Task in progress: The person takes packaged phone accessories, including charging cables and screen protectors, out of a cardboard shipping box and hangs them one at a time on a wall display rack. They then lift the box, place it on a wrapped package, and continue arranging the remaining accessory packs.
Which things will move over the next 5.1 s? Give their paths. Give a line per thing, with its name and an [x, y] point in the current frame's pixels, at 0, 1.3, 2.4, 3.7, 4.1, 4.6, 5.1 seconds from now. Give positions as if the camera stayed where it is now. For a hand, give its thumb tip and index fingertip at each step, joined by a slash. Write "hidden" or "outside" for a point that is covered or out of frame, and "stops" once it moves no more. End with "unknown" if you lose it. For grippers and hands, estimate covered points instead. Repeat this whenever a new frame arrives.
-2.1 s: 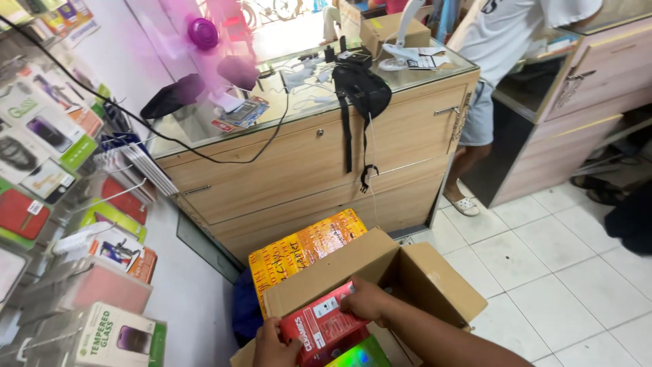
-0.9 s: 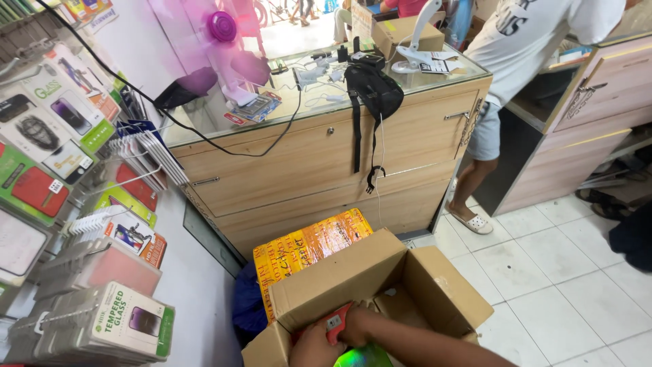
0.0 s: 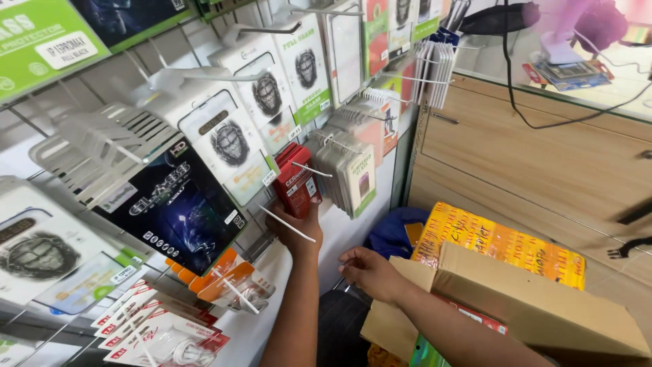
stack of red Ceramics screen protector packs: [295, 181] [430, 252] [474, 321] [445, 319] [446, 320] [448, 314] [463, 316]
left hand: [316, 202]/[273, 203] [385, 236]/[375, 208] [470, 332]/[452, 294] [459, 335]/[462, 313] [454, 332]/[459, 314] [462, 352]/[466, 306] outside/[470, 304]
right hand: [342, 270]/[342, 263] [461, 266]/[457, 242] [490, 316]/[485, 315] [476, 316]/[460, 321] [475, 316]/[461, 328] [480, 314]/[460, 315] [484, 317]/[490, 326]

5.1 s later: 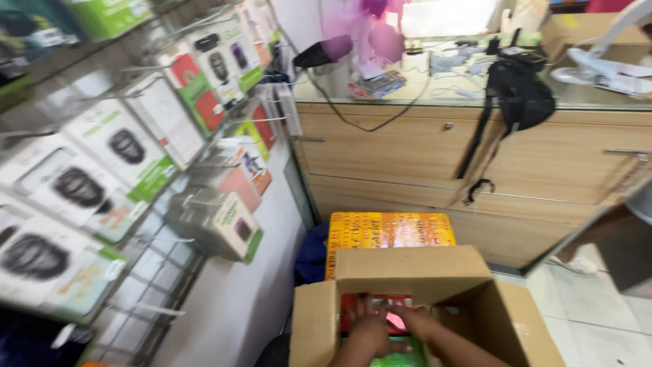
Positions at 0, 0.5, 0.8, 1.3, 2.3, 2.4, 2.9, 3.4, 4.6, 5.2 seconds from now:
stack of red Ceramics screen protector packs: [377, 312] [359, 328] stops
pair of orange and white charging cable packs: hidden outside outside outside [349, 307] [391, 301] [436, 309] [434, 307] [420, 316] [417, 326]
left hand: [407, 356]/[378, 299] outside/[275, 346] outside outside [367, 334]/[337, 307] [401, 325]/[376, 297] [444, 326]/[438, 306] [442, 320]/[434, 301] [430, 330]/[423, 320] [409, 308]/[398, 297]
right hand: [392, 305]/[404, 310] [289, 349]/[286, 329] outside/[156, 350] outside/[117, 365] [364, 320]/[360, 292] [401, 313]/[400, 287] [437, 316]/[438, 302] [437, 308]/[428, 308] [428, 315]/[424, 310] [423, 312]/[425, 316]

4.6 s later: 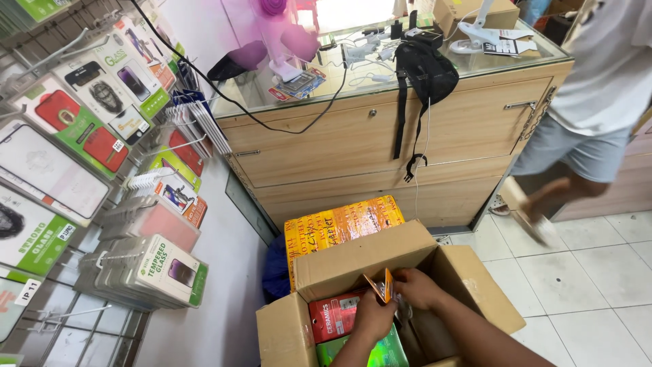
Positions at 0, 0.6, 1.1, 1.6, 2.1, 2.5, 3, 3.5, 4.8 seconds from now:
pair of orange and white charging cable packs: [385, 291] [384, 300] [380, 296] stops
pair of orange and white charging cable packs: outside outside outside outside outside outside outside outside [393, 280]
left hand: [396, 300]/[389, 292] [373, 286]/[363, 279] [377, 289]/[363, 284] [368, 303]/[343, 290] outside outside outside outside [375, 283]/[344, 260]
right hand: [394, 287]/[391, 284] [389, 286]/[393, 289] [384, 286]/[390, 294] [376, 289]/[389, 288] [335, 316]/[349, 312] outside outside outside [416, 262]/[415, 259]

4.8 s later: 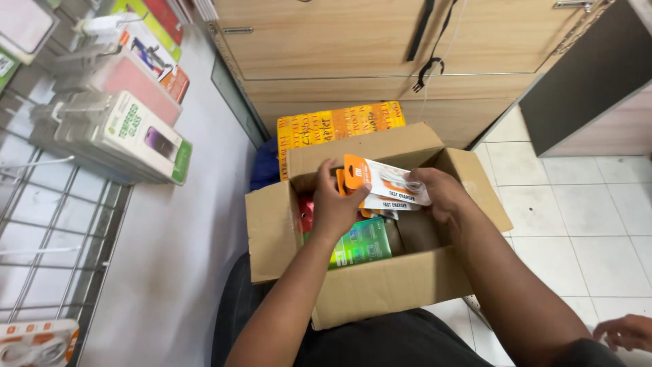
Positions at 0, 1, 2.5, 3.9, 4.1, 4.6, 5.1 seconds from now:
pair of orange and white charging cable packs: [383, 185] [386, 192] [368, 192] stops
single orange and white charging cable pack: [36, 344] [36, 344] [24, 294] [159, 299] [232, 266] [383, 186] [386, 190]
left hand: [365, 185]/[335, 162] [377, 211]/[371, 177] [32, 318]/outside [169, 314]/[130, 311] [240, 274]/[220, 257] [374, 193]/[357, 177] [383, 206]/[375, 181]
right hand: [407, 172]/[406, 171] [388, 188]/[394, 182] [193, 313]/[183, 300] [213, 285]/[197, 262] [264, 248]/[255, 228] [395, 182]/[406, 168] [376, 171]/[373, 178]

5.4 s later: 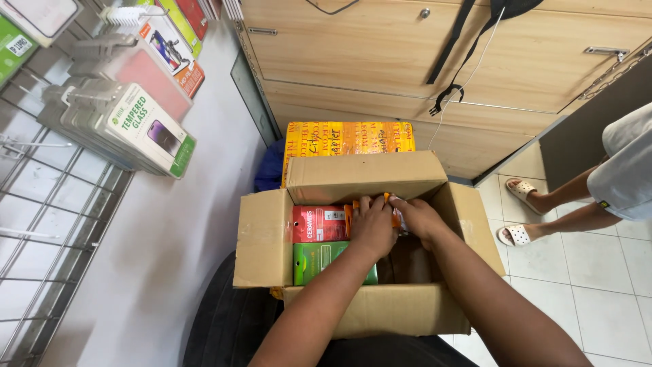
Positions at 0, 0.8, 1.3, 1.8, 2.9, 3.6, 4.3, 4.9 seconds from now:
single orange and white charging cable pack: [395, 213] [409, 215] stops
left hand: [394, 233]/[391, 200] [265, 246]/[247, 236] outside outside outside outside outside outside
right hand: [393, 197]/[392, 208] [278, 225]/[279, 208] outside outside outside outside outside outside

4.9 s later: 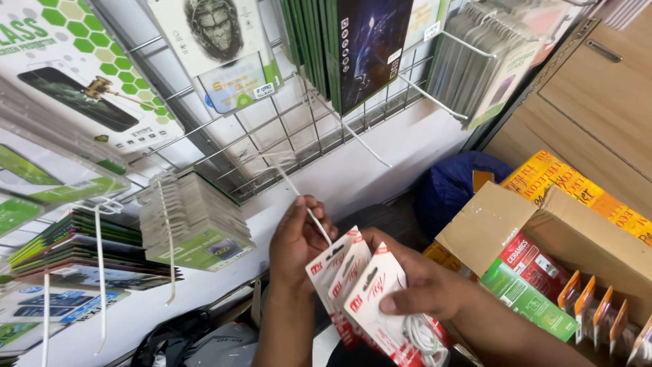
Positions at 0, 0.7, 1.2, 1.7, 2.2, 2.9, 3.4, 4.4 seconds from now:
bunch of red and white charging cable packs: [375, 301] [381, 310] [401, 306] [501, 316] outside outside outside outside
white metal peg hook: [301, 199] [276, 173] [281, 182] [301, 211] hidden hidden hidden hidden
left hand: [303, 201]/[318, 206] [263, 163]/[277, 172] [277, 198]/[307, 199] outside/[474, 276] outside outside/[609, 334] outside/[626, 352] outside
right hand: [384, 305]/[348, 246] [394, 316]/[349, 259] [411, 306]/[374, 253] [510, 325]/[511, 256] outside outside/[642, 316] outside/[622, 331] outside

